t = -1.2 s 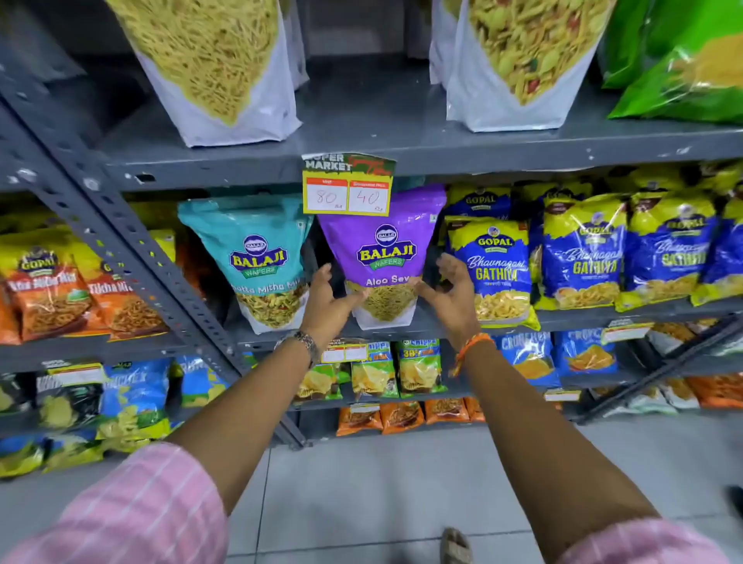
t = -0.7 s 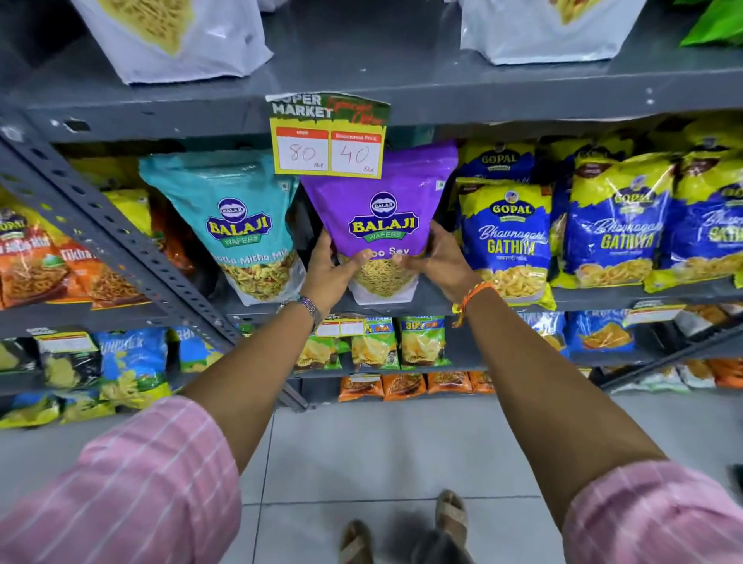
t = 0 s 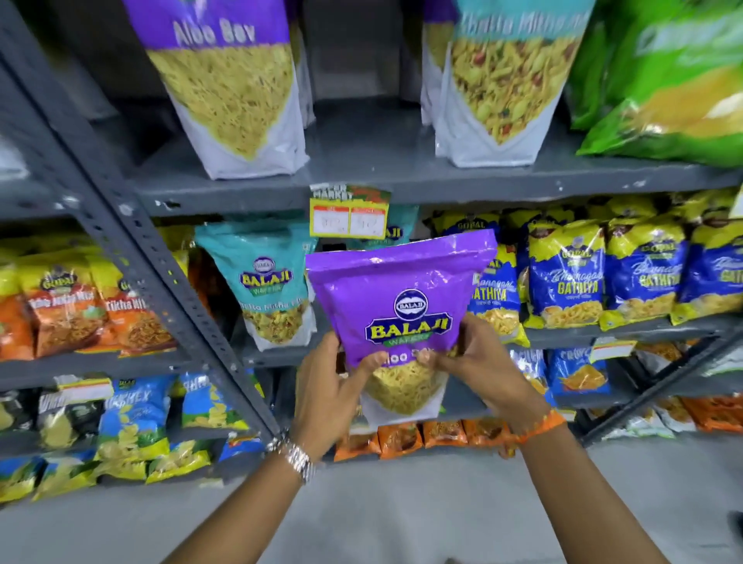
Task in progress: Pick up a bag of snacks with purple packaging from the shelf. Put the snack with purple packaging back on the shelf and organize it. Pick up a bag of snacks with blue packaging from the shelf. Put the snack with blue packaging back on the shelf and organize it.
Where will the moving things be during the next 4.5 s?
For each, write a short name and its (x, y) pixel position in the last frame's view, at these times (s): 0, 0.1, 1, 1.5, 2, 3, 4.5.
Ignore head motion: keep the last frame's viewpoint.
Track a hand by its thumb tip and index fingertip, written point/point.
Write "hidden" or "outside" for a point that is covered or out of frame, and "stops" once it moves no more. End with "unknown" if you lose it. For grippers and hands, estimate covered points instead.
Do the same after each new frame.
purple Balaji Aloo Sev bag: (404, 328) (404, 295) (379, 50) (371, 50) (361, 61) stops
teal Balaji Khatta Mitha bag: (506, 58) (506, 58) (506, 58) (506, 58) (514, 37) (552, 47) (387, 283)
left hand: (385, 348)/(369, 330) (380, 320)/(361, 302) (347, 16)/(328, 28) (348, 87)/(308, 55) (494, 57)/(476, 25) (562, 86)/(515, 62) (383, 322)/(362, 301)
right hand: (417, 360)/(422, 321) (419, 333)/(425, 291) (390, 61)/(404, 29) (379, 54)/(408, 75) (527, 69)/(576, 49) (587, 103)/(595, 73) (406, 330)/(409, 306)

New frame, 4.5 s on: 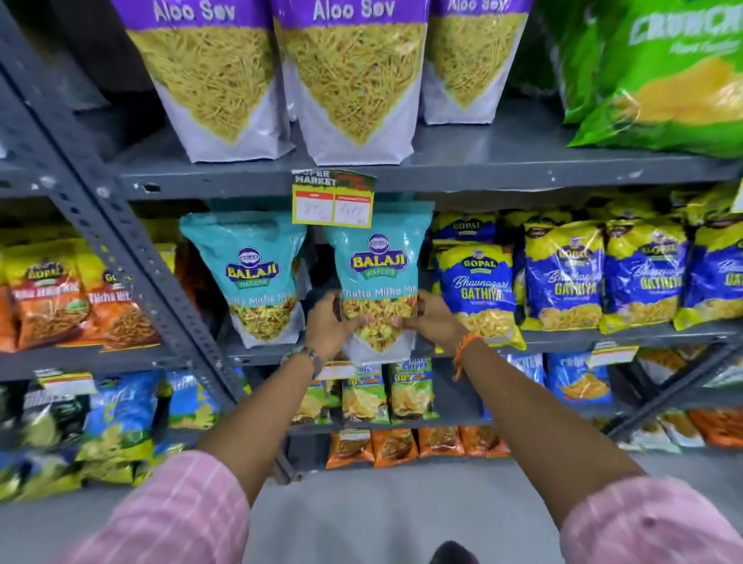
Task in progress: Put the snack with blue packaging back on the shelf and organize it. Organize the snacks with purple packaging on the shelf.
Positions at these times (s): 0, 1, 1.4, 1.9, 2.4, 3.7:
purple Balaji Aloo Sev bag: (354, 47) (354, 47) (354, 47) (354, 47) (354, 42) (475, 40)
left hand: (372, 317)/(351, 296) (360, 308)/(334, 290) (357, 307)/(336, 288) (316, 243)/(293, 223) (333, 62)/(316, 71) (471, 107)/(436, 65)
right hand: (396, 326)/(400, 303) (388, 318)/(395, 290) (386, 319)/(396, 292) (444, 224)/(476, 210) (390, 86)/(403, 46) (513, 83)/(520, 50)

